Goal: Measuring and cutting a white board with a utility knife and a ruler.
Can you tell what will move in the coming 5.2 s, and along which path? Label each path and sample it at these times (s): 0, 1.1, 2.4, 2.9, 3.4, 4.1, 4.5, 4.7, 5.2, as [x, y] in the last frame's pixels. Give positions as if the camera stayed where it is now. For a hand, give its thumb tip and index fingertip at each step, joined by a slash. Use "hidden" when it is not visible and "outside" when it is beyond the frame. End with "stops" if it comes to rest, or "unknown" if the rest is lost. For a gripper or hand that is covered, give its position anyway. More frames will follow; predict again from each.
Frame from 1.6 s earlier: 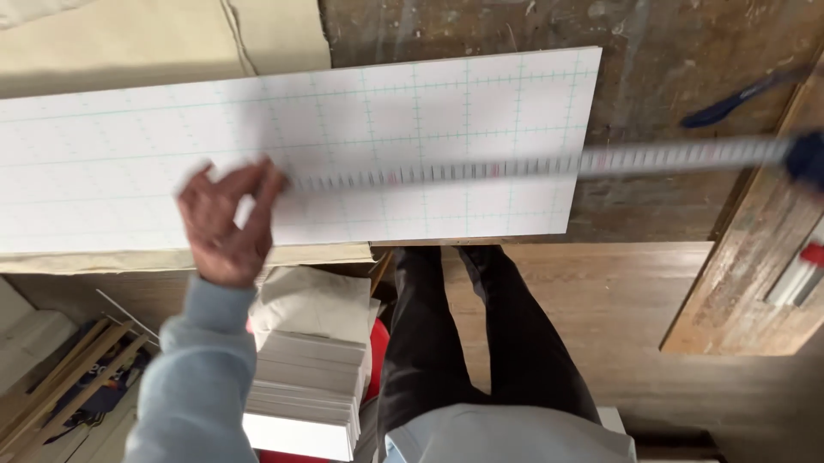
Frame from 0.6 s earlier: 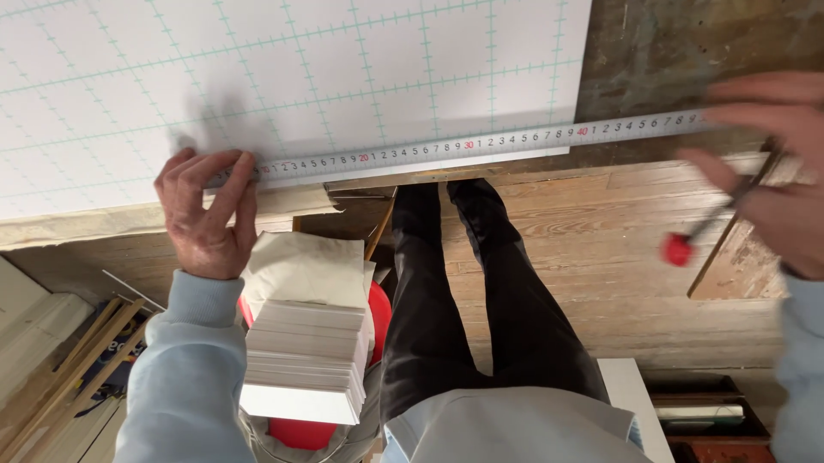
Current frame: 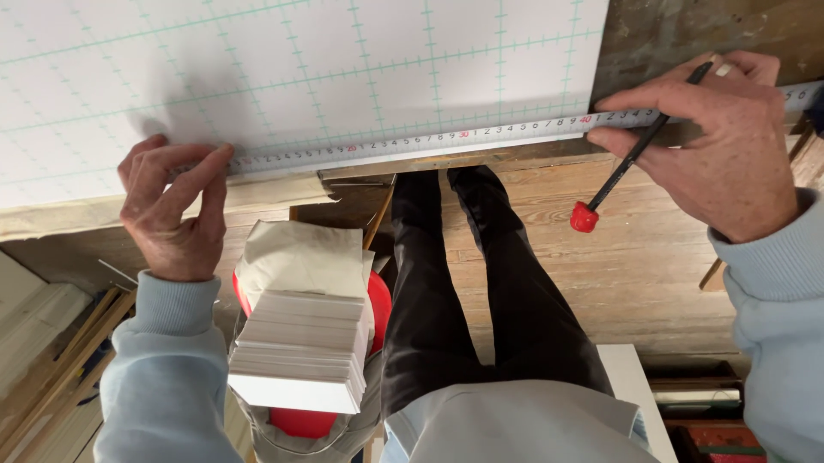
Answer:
tape measure with blue case: [492, 131] [480, 129] [439, 158] [461, 151] [497, 140] [507, 137] [480, 142] [466, 142] [379, 169]
black pencil with red topper: [641, 145] [649, 131] hidden hidden [711, 134] [709, 129] [604, 178] [561, 198] [415, 265]
left hand: [223, 167]/[229, 158] [217, 171]/[221, 160] [281, 183]/[259, 183] [285, 176]/[262, 175] [278, 181]/[259, 183] [288, 181]/[269, 182] [297, 173]/[273, 174] [301, 175]/[273, 174] [284, 176]/[259, 180]
right hand: [603, 133]/[621, 113] [627, 133]/[632, 107] unknown

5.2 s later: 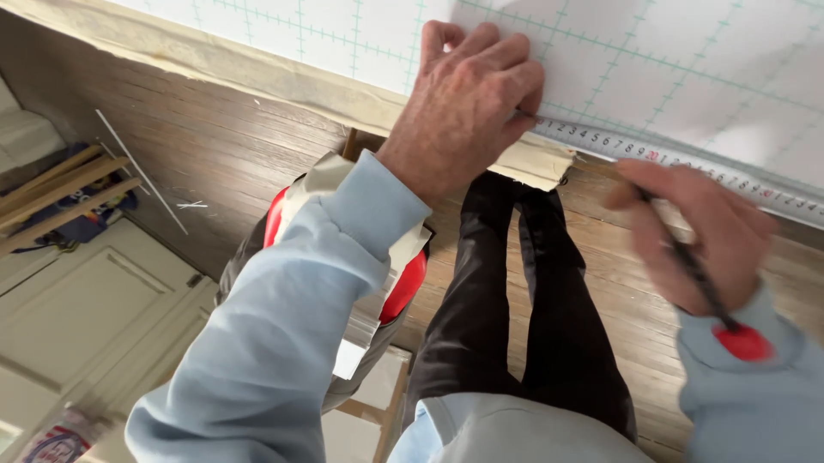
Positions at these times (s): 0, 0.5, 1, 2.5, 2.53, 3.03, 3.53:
tape measure with blue case: [669, 161] [616, 147] [612, 149] [610, 146] [610, 145] [604, 145] [603, 148]
black pencil with red topper: [693, 268] [576, 205] [572, 195] stops
left hand: [535, 116]/[520, 105] [522, 95]/[517, 91] [518, 96]/[518, 89] stops
right hand: [637, 192]/[657, 166] [533, 160]/[545, 147] [531, 156]/[542, 147] [530, 153]/[542, 149] stops

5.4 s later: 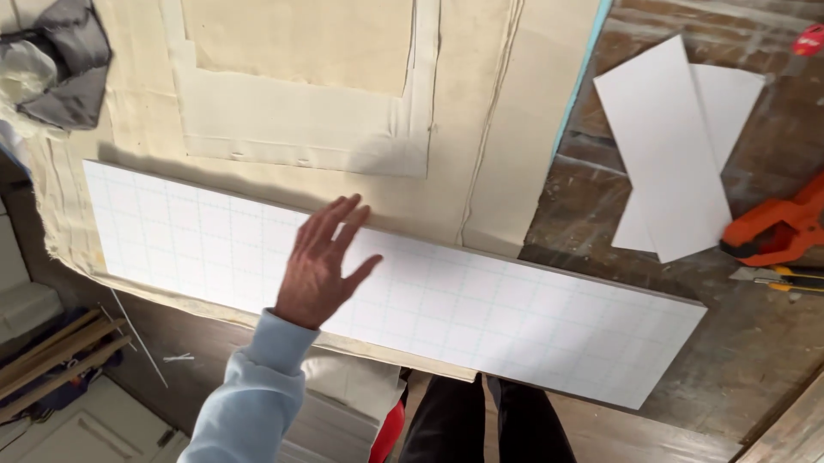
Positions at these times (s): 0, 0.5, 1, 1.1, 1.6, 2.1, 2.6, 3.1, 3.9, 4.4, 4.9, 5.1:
long white gridded board: [380, 289] [380, 289] [380, 289] [380, 289] [380, 289] [370, 267] [448, 292] [577, 287] [721, 350] outside outside outside
aluminium ruler: hidden hidden hidden hidden [797, 362] [797, 362] [797, 362] [797, 362] outside outside outside outside
left hand: [381, 259]/[364, 205] [419, 259]/[423, 208] [421, 255]/[423, 207] [417, 253]/[421, 207] [450, 274]/[466, 232] [462, 258]/[482, 222] [516, 273]/[537, 241] [576, 252]/[567, 228] [719, 315]/[694, 288] [781, 305]/[772, 276] [790, 322]/[781, 293] [806, 315]/[791, 285]

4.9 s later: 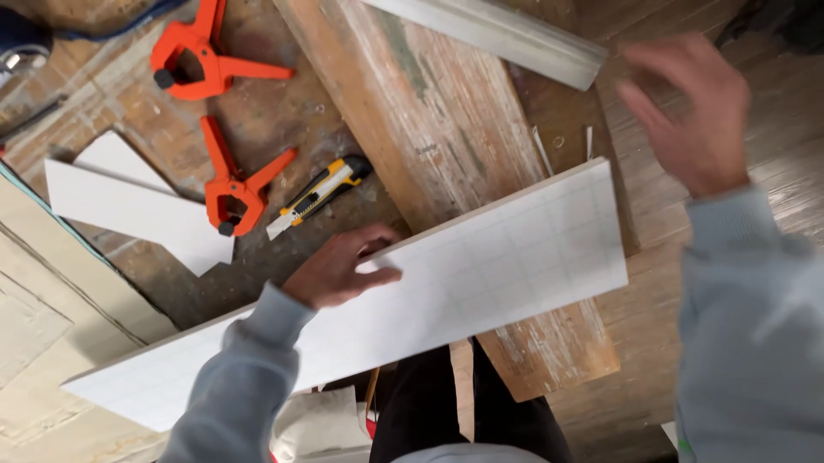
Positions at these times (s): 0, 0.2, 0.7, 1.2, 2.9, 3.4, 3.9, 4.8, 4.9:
long white gridded board: [367, 302] [389, 292] [498, 284] [510, 284] [476, 261] [432, 262] [531, 235] [599, 216] [651, 210]
green set square: outside outside outside outside outside outside outside [816, 123] outside
left hand: [399, 274]/[398, 245] [397, 264]/[396, 235] [493, 236]/[489, 197] [487, 347]/[471, 278] [603, 251]/[611, 210] [612, 244]/[620, 206] [587, 252]/[585, 201] [628, 281]/[594, 206] [632, 279]/[594, 206]
right hand: [617, 92]/[627, 60] [660, 214]/[656, 193] [698, 235]/[708, 212] [737, 216]/[718, 196] [800, 163]/[815, 134] unknown

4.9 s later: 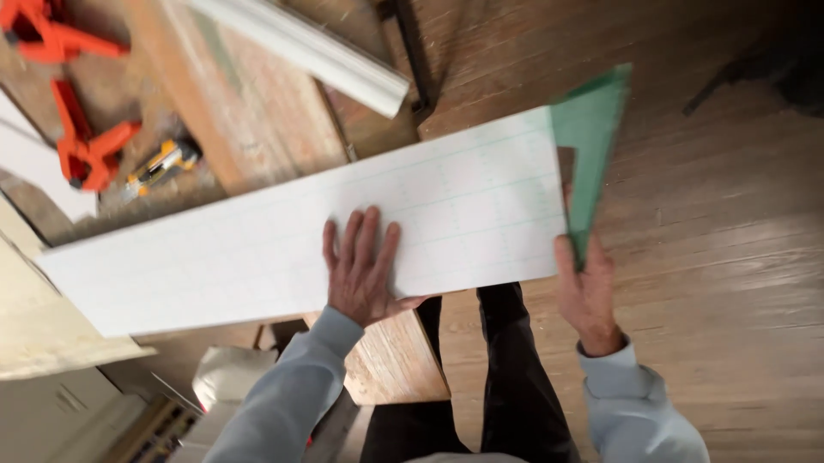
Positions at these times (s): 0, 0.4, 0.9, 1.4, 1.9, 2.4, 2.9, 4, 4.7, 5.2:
long white gridded board: [328, 238] [291, 247] [298, 241] [299, 240] [299, 244] [320, 224] [348, 209] [433, 185] [434, 195] [426, 191]
green set square: [592, 148] [632, 139] [642, 150] [642, 149] [637, 154] [592, 162] [499, 158] [547, 125] [562, 161] [569, 153]
left hand: [427, 296]/[390, 223] [422, 295]/[394, 223] [422, 296]/[394, 222] [427, 298]/[394, 222] [426, 303]/[393, 223] [430, 282]/[396, 208] [440, 277]/[403, 201] [466, 268]/[428, 191] [462, 273]/[424, 197] [460, 272]/[421, 194]
right hand: [555, 245]/[561, 212] [555, 231]/[570, 192] [555, 223]/[575, 191] [554, 221]/[578, 179] [552, 223]/[574, 188] [565, 222]/[575, 185] [568, 215]/[588, 170] [621, 210]/[620, 185] [609, 241]/[607, 220] [608, 236]/[612, 214]

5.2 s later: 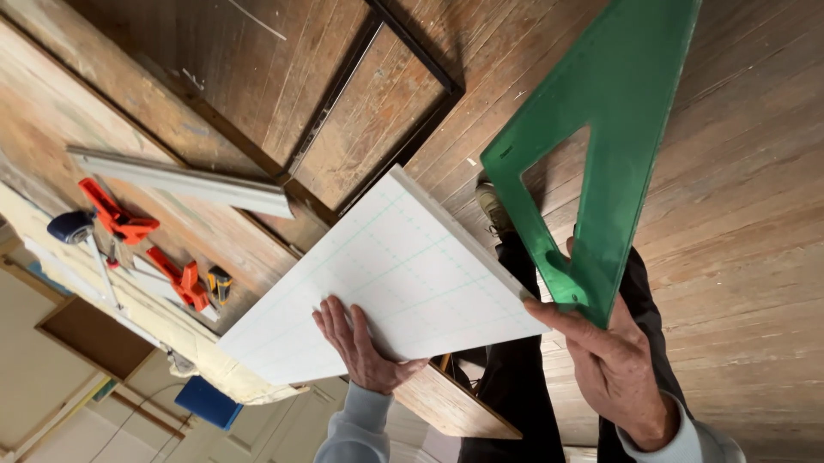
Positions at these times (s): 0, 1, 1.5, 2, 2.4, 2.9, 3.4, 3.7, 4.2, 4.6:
long white gridded board: [371, 291] [363, 297] [350, 298] [346, 306] [335, 305] [330, 306] [313, 319] [321, 317] stops
green set square: [592, 141] [444, 136] [481, 132] [500, 161] [511, 142] [527, 143] [504, 207] [565, 190] [564, 207] [551, 204]
left hand: [430, 354]/[354, 306] [425, 357]/[352, 307] [422, 352]/[348, 307] [429, 354]/[355, 303] [427, 354]/[352, 302] [415, 356]/[356, 298] [421, 359]/[364, 298] [421, 367]/[363, 304] stops
right hand: [557, 321]/[534, 309] [494, 258]/[460, 240] [541, 265]/[522, 226] [543, 313]/[549, 276] [541, 297]/[543, 264] [534, 301]/[538, 277] [495, 319]/[512, 275] [542, 306]/[568, 279] [542, 299]/[554, 259] [529, 299]/[542, 256]

